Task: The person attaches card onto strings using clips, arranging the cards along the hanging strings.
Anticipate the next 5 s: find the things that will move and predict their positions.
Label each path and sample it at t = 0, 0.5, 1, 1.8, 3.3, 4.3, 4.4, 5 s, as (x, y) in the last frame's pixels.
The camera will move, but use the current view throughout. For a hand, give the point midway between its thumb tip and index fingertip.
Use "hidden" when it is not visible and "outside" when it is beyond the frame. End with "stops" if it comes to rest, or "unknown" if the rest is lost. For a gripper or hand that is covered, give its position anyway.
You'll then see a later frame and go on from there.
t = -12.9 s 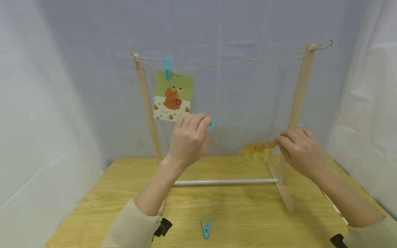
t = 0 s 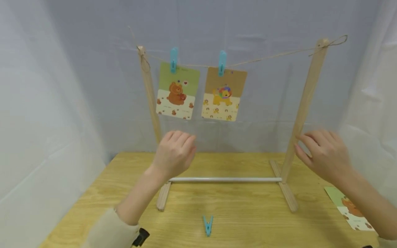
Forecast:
blue clothespin: (208, 226) (208, 226) (208, 226) (208, 226) (212, 225) (223, 217) (224, 214) (226, 210)
left hand: (190, 142) (189, 153) (188, 166) (194, 186) (205, 213) (207, 208) (209, 207) (210, 202)
right hand: (289, 140) (292, 153) (291, 162) (299, 170) (323, 177) (333, 180) stops

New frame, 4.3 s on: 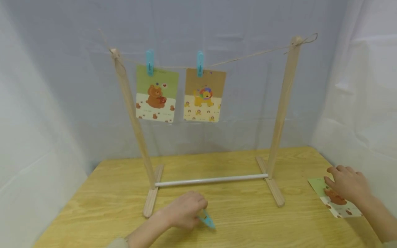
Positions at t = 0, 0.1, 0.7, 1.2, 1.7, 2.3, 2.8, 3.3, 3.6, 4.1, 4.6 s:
blue clothespin: (207, 220) (209, 218) (210, 213) (214, 207) (217, 202) stops
left hand: (194, 211) (196, 210) (197, 205) (202, 201) (205, 197) stops

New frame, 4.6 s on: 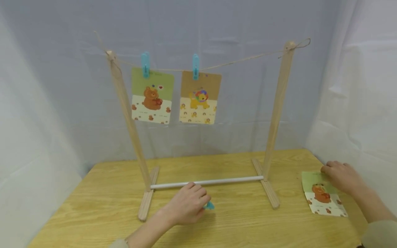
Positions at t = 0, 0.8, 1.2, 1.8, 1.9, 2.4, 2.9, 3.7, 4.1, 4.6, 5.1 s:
blue clothespin: (209, 205) (209, 205) (208, 204) (209, 204) (209, 203) (211, 196) (214, 190) (214, 182) (214, 173) (218, 166) (223, 151)
green and white bear card: (322, 194) (306, 178) (295, 170) (287, 170) (286, 171) (282, 171) (277, 173) (269, 174) (266, 174) (264, 172) (265, 165)
left hand: (200, 200) (200, 200) (199, 199) (200, 199) (200, 198) (200, 191) (206, 185) (208, 176) (206, 168) (209, 158) (215, 144)
right hand: (314, 173) (307, 159) (300, 159) (294, 160) (293, 161) (289, 161) (284, 163) (276, 161) (274, 161) (271, 159) (272, 153)

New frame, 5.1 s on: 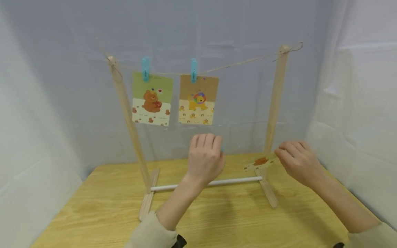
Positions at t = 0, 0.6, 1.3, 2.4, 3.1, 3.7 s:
blue clothespin: (221, 151) (223, 131) (225, 116) hidden (223, 74) (222, 73)
green and white bear card: (260, 162) (259, 151) (257, 147) (251, 129) (249, 123) (249, 120)
left hand: (213, 144) (214, 126) (215, 111) (215, 85) (214, 74) (211, 74)
right hand: (268, 151) (270, 140) (267, 134) (262, 117) (260, 111) (260, 107)

